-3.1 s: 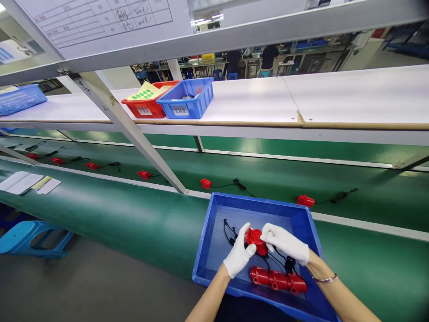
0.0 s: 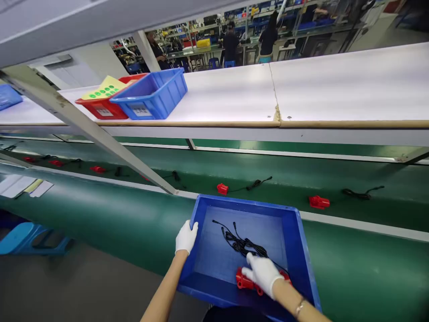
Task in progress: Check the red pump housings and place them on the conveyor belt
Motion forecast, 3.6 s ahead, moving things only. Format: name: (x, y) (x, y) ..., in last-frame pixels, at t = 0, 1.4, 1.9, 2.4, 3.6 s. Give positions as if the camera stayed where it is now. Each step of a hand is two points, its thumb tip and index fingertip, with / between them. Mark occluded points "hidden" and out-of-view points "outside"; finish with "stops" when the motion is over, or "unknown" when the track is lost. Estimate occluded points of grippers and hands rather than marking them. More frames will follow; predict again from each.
red pump housing with cord: (246, 279) (244, 304) outside outside (256, 188)
large blue plastic bin: (245, 255) (233, 271) (233, 271) (241, 255) (243, 259)
right hand: (247, 264)/(250, 260) (244, 318)/(253, 282) unknown

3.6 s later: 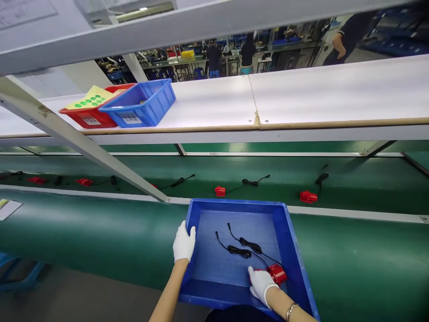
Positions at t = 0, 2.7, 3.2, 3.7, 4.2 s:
red pump housing with cord: (260, 278) hidden (323, 188) (305, 195) (305, 195)
red pump housing with cord: (277, 274) (277, 274) (277, 274) (277, 269) (255, 251)
large blue plastic bin: (240, 258) (235, 251) (236, 244) (238, 254) (237, 260)
left hand: (192, 227)/(184, 221) (189, 227)/(185, 230) (191, 226)/(186, 231) (189, 227)/(184, 227) (251, 250)/(247, 230)

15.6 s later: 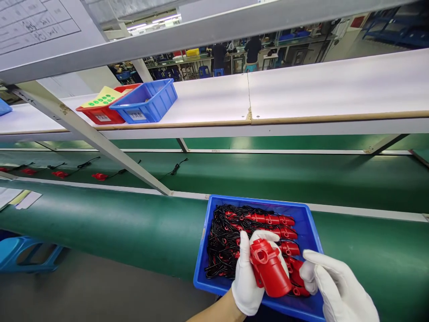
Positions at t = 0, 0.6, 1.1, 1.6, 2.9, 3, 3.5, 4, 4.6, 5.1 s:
blue bin full of pumps: (258, 250) (258, 250) (259, 243) (256, 246) (264, 261) (264, 261) (264, 261) (262, 256) (259, 239) (257, 243)
red pump housing with cord: (269, 267) (273, 267) (256, 162) (185, 175) stops
red pump housing with cord: hidden hidden hidden hidden (294, 259) (292, 261) (287, 288) (281, 204) (279, 171) (258, 179)
left hand: (240, 232)/(273, 241) (272, 297)/(260, 242) (209, 217)/(208, 213) (210, 216)/(209, 215) (262, 231)/(275, 227) (261, 235)/(274, 230) (252, 256)/(273, 242) (231, 225)/(220, 208) (209, 218)/(208, 217) (209, 218)/(208, 217)
right hand: (316, 270)/(306, 258) (291, 286)/(290, 281) (269, 174)/(272, 173) (249, 192)/(251, 188) (280, 260)/(282, 242) (277, 265)/(280, 245) (291, 301)/(289, 263) unknown

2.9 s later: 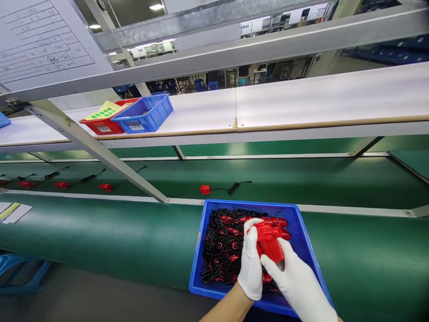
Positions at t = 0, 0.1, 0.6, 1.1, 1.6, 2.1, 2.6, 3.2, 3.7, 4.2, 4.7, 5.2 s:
blue bin full of pumps: (253, 255) (253, 255) (253, 255) (253, 254) (253, 241) (251, 245) (252, 252) (252, 252) (252, 252) (253, 253) (251, 247) (251, 247)
red pump housing with cord: (269, 241) (268, 244) (263, 266) (265, 200) (265, 173) (248, 181) stops
red pump housing with cord: (281, 223) (281, 223) (281, 223) (281, 223) (281, 223) (281, 223) (279, 216) (262, 237) (258, 258) (297, 207) (299, 174) (283, 186)
left hand: (249, 226)/(261, 223) (248, 230)/(260, 226) (239, 249)/(259, 237) (224, 226)/(214, 210) (204, 222)/(203, 221) (204, 222)/(203, 221) (223, 218)/(221, 210) (241, 226)/(255, 223) (238, 248)/(256, 236) (220, 215)/(206, 201) (205, 220)/(202, 220) (205, 220)/(203, 222)
right hand: (267, 254)/(269, 238) (264, 258)/(268, 241) (276, 289)/(273, 253) unknown

